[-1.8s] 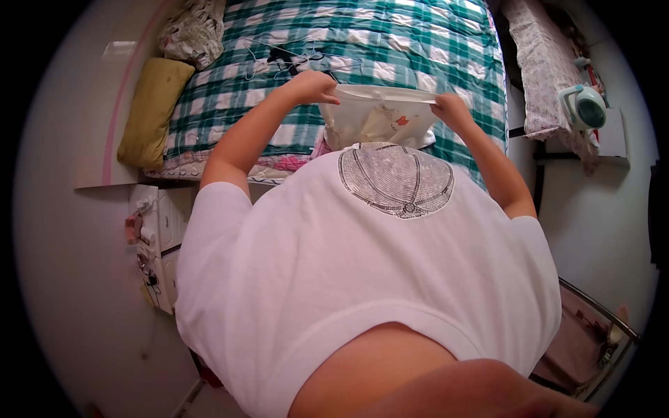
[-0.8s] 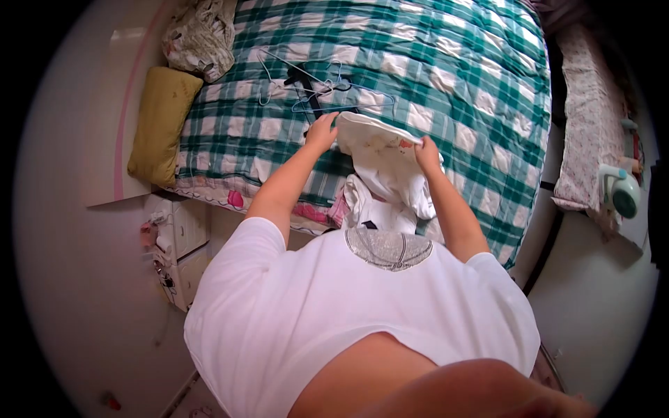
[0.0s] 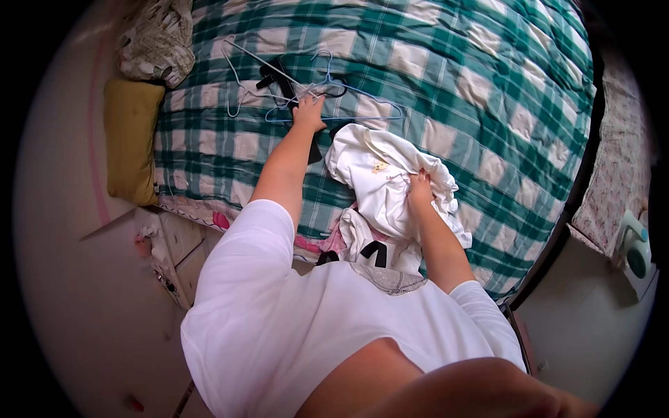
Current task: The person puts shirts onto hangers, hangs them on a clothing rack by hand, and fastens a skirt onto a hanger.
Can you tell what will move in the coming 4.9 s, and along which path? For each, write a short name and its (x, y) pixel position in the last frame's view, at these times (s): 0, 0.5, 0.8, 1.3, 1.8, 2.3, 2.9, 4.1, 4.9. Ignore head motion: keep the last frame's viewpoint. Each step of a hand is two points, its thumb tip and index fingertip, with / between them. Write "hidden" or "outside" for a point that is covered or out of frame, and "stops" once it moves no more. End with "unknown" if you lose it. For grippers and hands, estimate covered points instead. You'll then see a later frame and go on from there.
white shirt with orange cartoon print: (392, 183) (396, 196) (402, 212) (405, 290) (397, 323) (399, 336) (415, 361) (376, 370) (367, 383)
blue wire hanger: (334, 104) (335, 142) (339, 172) (398, 319) (456, 370) (433, 382) (418, 401) (411, 417) (428, 394)
white wire hanger: (259, 77) (275, 123) (269, 137) (260, 188) stops
black clip hanger: (291, 99) (301, 173) (300, 196) stops
left hand: (325, 125)/(322, 97) (326, 181)/(325, 179) (333, 186)/(332, 184) (395, 284)/(396, 277) (403, 291)/(401, 275) (382, 304)/(394, 300) (393, 324)/(390, 310) (372, 372)/(373, 364) (370, 389)/(359, 377)
right hand: (408, 188)/(409, 173) (418, 202)/(419, 198) (427, 238)/(430, 236) (430, 278)/(440, 250) (425, 343)/(414, 345) (420, 352)/(429, 341) (462, 404)/(471, 400) (456, 388)/(480, 388) (459, 377)/(461, 369)

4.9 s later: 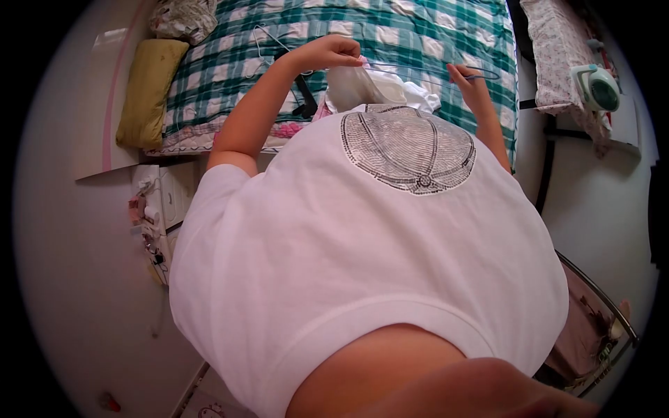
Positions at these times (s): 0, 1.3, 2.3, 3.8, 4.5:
white shirt with orange cartoon print: (361, 89) (366, 70) (359, 81) (381, 72) (386, 77)
blue wire hanger: (429, 76) (439, 68) (416, 71) (373, 28) (377, 36)
left hand: (361, 64)/(348, 66) (327, 37)/(336, 33) (373, 47)/(372, 45) (319, 28)/(314, 30) (327, 42)/(323, 42)
right hand: (448, 66)/(453, 80) (453, 60)/(453, 76) (421, 51)/(420, 64) (452, 72)/(460, 72) (463, 71)/(466, 57)

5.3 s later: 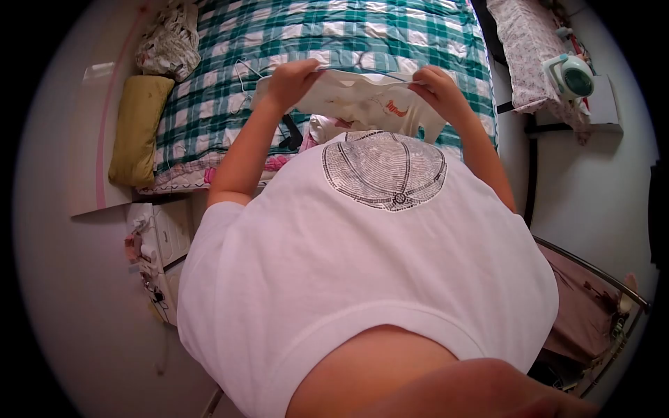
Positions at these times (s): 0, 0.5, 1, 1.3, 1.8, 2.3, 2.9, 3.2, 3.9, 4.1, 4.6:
white shirt with orange cartoon print: (361, 102) (357, 108) (390, 128) (447, 156) (478, 292) (437, 361) (446, 391) (456, 403) outside outside outside
blue wire hanger: (358, 69) (358, 70) (432, 93) (525, 181) (509, 344) (450, 393) (456, 415) outside outside outside outside
left hand: (320, 71)/(314, 69) (325, 75)/(314, 77) (365, 72)/(368, 68) (403, 100)/(410, 85) (473, 245)/(480, 245) (465, 340)/(464, 334) (481, 378)/(482, 376) (484, 396)/(485, 398) outside outside outside
right hand: (411, 91)/(414, 79) (420, 104)/(427, 99) (464, 136)/(473, 149) (511, 217)/(504, 228) (489, 351)/(483, 354) (429, 394)/(424, 398) (430, 411)/(423, 415) (433, 417)/outside outside outside outside

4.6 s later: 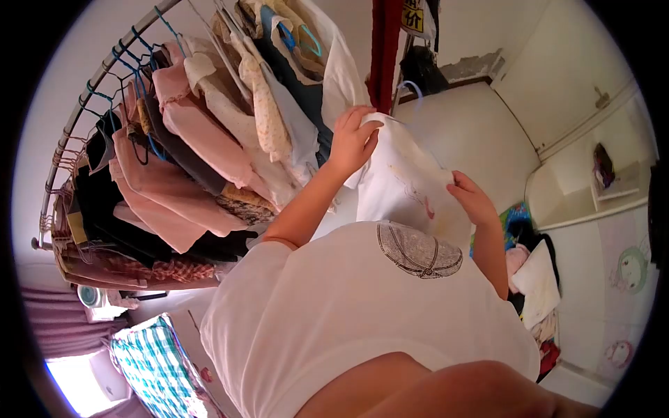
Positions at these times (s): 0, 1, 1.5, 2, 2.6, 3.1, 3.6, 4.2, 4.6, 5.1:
white shirt with orange cartoon print: (408, 183) (423, 70) (377, 48) (373, 52) (370, 72) (378, 78) (335, 36) (339, 104) (339, 104) hidden
blue wire hanger: (402, 104) (396, 4) outside outside outside outside outside hidden hidden hidden
left hand: (374, 132)/(379, 125) (369, 32)/(368, 17) (359, 30)/(357, 12) (353, 33)/(352, 16) (340, 34)/(339, 8) (353, 50)/(343, 28) (362, 85)/(349, 62) (301, 232)/(275, 224) (285, 373)/(261, 385) (240, 398)/(225, 407)
right hand: (448, 184)/(442, 180) (414, 37)/(407, 36) outside outside outside/(303, 3) (336, 26)/(324, 20) (354, 76)/(344, 60) (291, 241)/(271, 212) (277, 359)/(244, 350) (233, 379)/(208, 373)

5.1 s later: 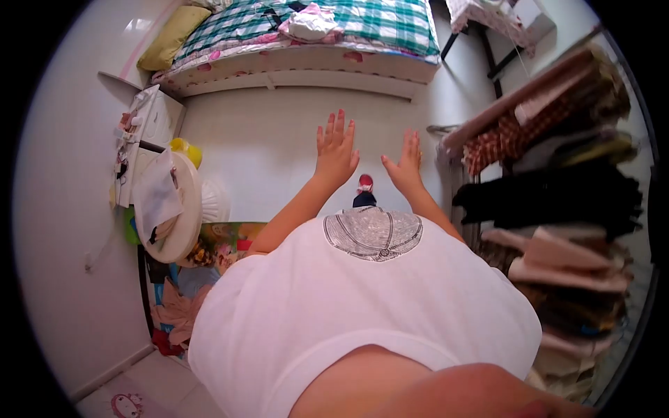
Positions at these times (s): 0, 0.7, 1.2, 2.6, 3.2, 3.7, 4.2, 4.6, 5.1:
white BALINECIGA T-shirt: (311, 24) (311, 24) (311, 24) (313, 21) outside outside outside stops
left hand: (356, 152)/(352, 122) (338, 22)/(334, 6) outside (311, 18)/(312, 23) outside outside outside outside outside
right hand: (382, 158)/(407, 130) (359, 28)/(370, 11) outside (321, 8)/(326, 8) outside outside outside outside outside

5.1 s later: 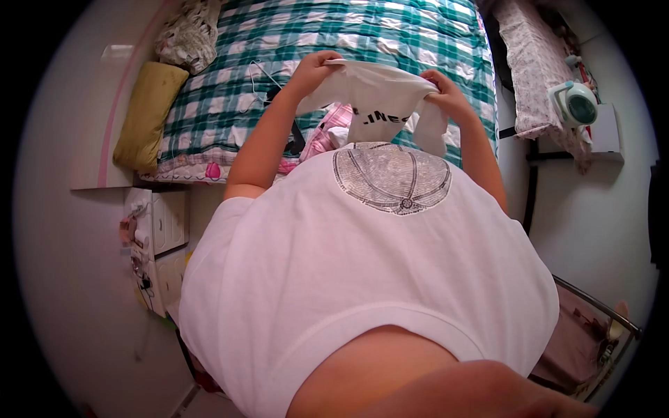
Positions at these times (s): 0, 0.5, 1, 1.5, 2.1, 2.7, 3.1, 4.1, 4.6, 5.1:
white BALINECIGA T-shirt: (376, 104) (375, 109) (379, 103) (383, 113) (386, 126) (385, 109) (392, 95) (343, 136) (346, 123) (341, 122)
left hand: (341, 66)/(343, 64) (344, 77)/(343, 78) (329, 58)/(330, 51) (309, 81)/(309, 76) (304, 99)/(301, 94) (288, 80)/(288, 77) (267, 64)/(268, 60) (292, 132)/(292, 132) (295, 106)/(297, 115) (289, 109)/(287, 108)
right hand: (422, 94)/(418, 80) (421, 102)/(415, 101) (459, 82)/(461, 75) (467, 105)/(467, 99) (466, 124)/(469, 116) (485, 103)/(487, 103) (508, 101)/(506, 97) (407, 120)/(407, 123) (399, 147)/(400, 149) (392, 144)/(394, 146)

